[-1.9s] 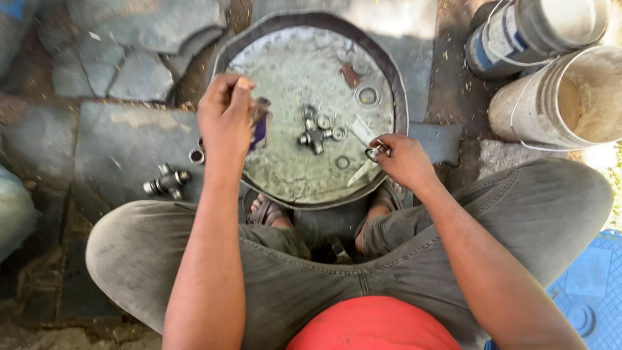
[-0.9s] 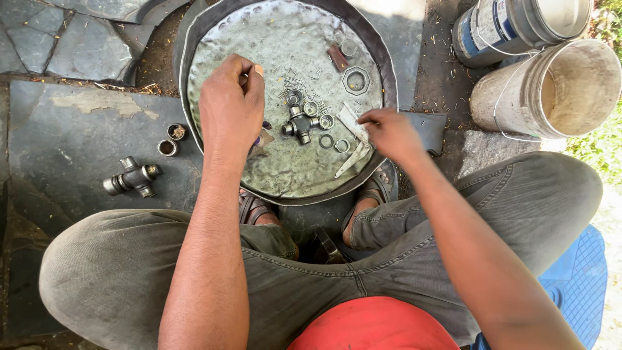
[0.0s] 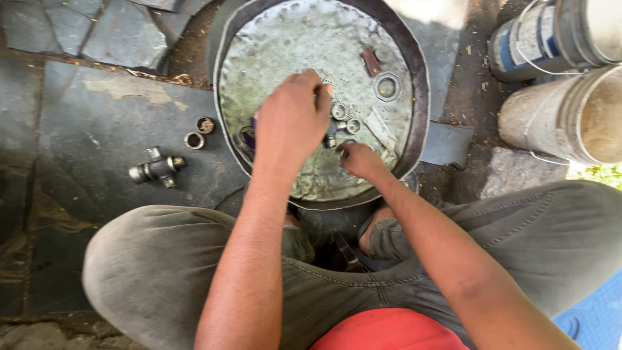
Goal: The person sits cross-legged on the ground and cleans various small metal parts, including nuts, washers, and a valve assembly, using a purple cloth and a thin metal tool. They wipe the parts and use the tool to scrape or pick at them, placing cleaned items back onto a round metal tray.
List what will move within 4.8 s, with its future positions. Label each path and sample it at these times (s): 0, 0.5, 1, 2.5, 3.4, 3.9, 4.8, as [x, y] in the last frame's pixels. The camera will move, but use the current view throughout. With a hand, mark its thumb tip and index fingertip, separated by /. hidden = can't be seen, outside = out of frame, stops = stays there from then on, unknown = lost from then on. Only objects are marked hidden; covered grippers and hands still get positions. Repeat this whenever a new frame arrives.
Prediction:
purple and tan cloth: [249, 136] [249, 136] [249, 136] [249, 136] [249, 136] [249, 136] [316, 175]
metal universal joint cross: [333, 131] hidden hidden [351, 169] [342, 146] [346, 153] [354, 157]
metal bearing ring: hidden hidden hidden [372, 181] [403, 144] [391, 161] hidden
left hand: [325, 89]/[316, 90] [327, 93]/[316, 96] [319, 95]/[309, 98] [365, 131]/[341, 164] [337, 106]/[337, 135] [346, 114]/[337, 147] [340, 126]/[318, 144]
right hand: [343, 160]/[337, 151] [306, 109]/[309, 103] [308, 133]/[317, 122] [371, 198]/[356, 178] [408, 137]/[393, 134] [386, 145]/[377, 157] [367, 166]/[379, 180]

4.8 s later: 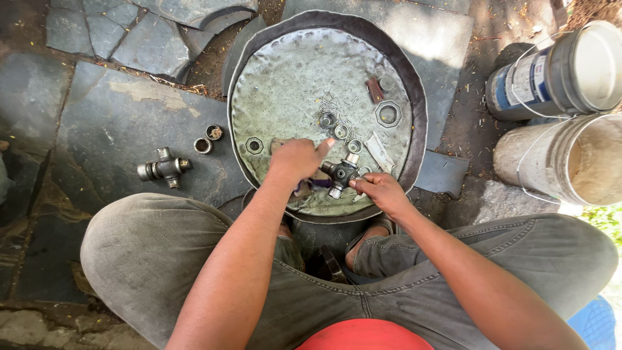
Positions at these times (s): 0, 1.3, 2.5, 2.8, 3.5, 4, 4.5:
purple and tan cloth: [305, 187] [304, 167] [301, 171] stops
metal universal joint cross: [342, 173] [374, 172] stops
left hand: [331, 141]/[310, 157] [316, 156]/[296, 148] [318, 158]/[298, 151] stops
right hand: [353, 183]/[364, 197] [349, 201]/[365, 200] [347, 204]/[364, 203] [347, 205]/[363, 203] [345, 207]/[361, 204] stops

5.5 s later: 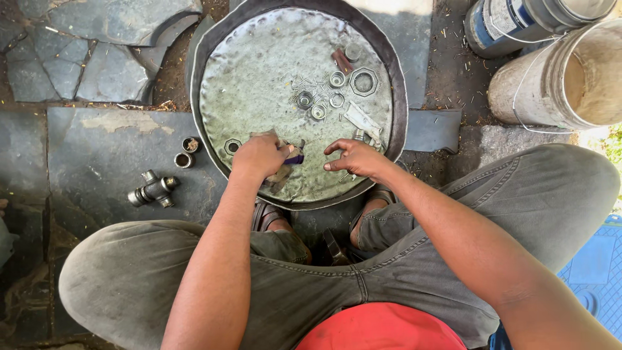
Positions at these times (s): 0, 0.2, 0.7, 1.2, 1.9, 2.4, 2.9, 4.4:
purple and tan cloth: [287, 160] [287, 159] [280, 152] [265, 147] [274, 148] [235, 147] [278, 149] [267, 120]
left hand: [292, 149]/[275, 145] [292, 150]/[276, 149] [286, 168]/[272, 140] [259, 124]/[261, 128] [275, 113]/[279, 111] [220, 105]/[223, 106] [293, 128]/[293, 127] [373, 147]/[361, 104]
right hand: [326, 169]/[326, 156] [325, 162]/[326, 146] [396, 73]/[413, 52] [359, 110]/[369, 75] [320, 182]/[325, 179] [322, 183]/[321, 179] [313, 176]/[317, 165] [365, 119]/[358, 110]

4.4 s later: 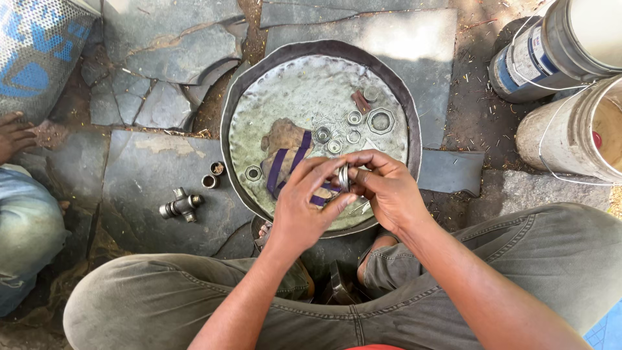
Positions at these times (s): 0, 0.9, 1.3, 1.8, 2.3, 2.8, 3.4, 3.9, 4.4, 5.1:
metal bearing ring: [344, 178] [345, 187] [344, 179] [329, 173] [300, 167] [281, 164] [290, 160] [299, 159] [304, 159] [304, 161]
thin flat metal tool: hidden hidden hidden hidden hidden hidden [431, 140] [373, 176] [344, 186] [342, 193]
left hand: [353, 201]/[342, 160] [350, 204]/[344, 169] [351, 208]/[341, 158] [343, 194]/[338, 156] [312, 192]/[305, 152] [287, 175]/[296, 152] [270, 149]/[293, 152] [283, 145]/[304, 150] [286, 143]/[308, 150] [287, 144]/[310, 150]
right hand: [355, 170]/[349, 161] [353, 189]/[353, 194] [357, 183]/[355, 188] [362, 169]/[351, 177] [357, 210]/[355, 208] [346, 224]/[348, 221] [402, 156]/[402, 145] [389, 199]/[380, 185] [350, 222]/[341, 211] [344, 234]/[335, 222]

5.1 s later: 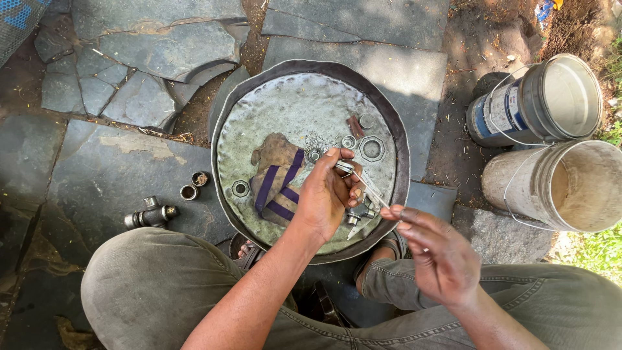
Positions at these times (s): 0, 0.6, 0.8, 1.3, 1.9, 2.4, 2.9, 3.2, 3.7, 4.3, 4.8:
metal bearing ring: [344, 167] [359, 173] [353, 169] [368, 181] [369, 184] [373, 190] [367, 182] [351, 174] [363, 180] [349, 169] [369, 178]
thin flat metal tool: [382, 201] [427, 183] [388, 198] [437, 182] [439, 186] [440, 191] [431, 194] [394, 200] [429, 196] [399, 197] [437, 198]
left hand: [332, 149]/[349, 158] [348, 155]/[372, 159] [339, 151]/[363, 155] [357, 160]/[383, 160] [363, 165]/[384, 166] [371, 171]/[390, 168] [363, 164]/[385, 163] [342, 156]/[371, 154] [355, 159]/[390, 163] [334, 146]/[380, 148] [352, 155]/[392, 159]
right hand: [404, 237]/[398, 225] [481, 190]/[466, 177] [416, 234]/[413, 222] [487, 180]/[472, 172] [486, 185]/[470, 179] [486, 192]/[468, 183] [470, 198]/[459, 190] [428, 224]/[423, 216] [472, 204]/[458, 194] [443, 216]/[439, 211] [476, 213]/[468, 200]

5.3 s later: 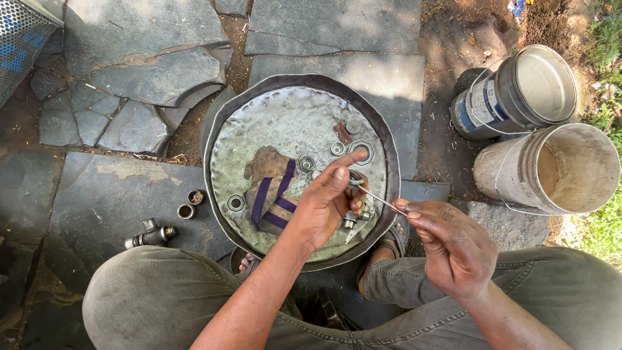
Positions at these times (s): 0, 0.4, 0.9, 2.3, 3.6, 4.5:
metal bearing ring: [355, 179] [359, 183] [361, 185] [368, 191] [296, 156] [332, 171]
thin flat metal tool: [387, 203] [410, 202] [415, 205] hidden hidden [434, 144]
left hand: [343, 169]/[364, 156] [361, 182]/[370, 159] [367, 191]/[375, 167] [372, 198]/[377, 197] [265, 137]/[307, 114] [304, 145]/[340, 145]
right hand: [417, 225]/[415, 216] [441, 208]/[433, 201] [442, 213]/[431, 195] [375, 194]/[379, 178] [329, 235]/[335, 230] [471, 164]/[455, 153]

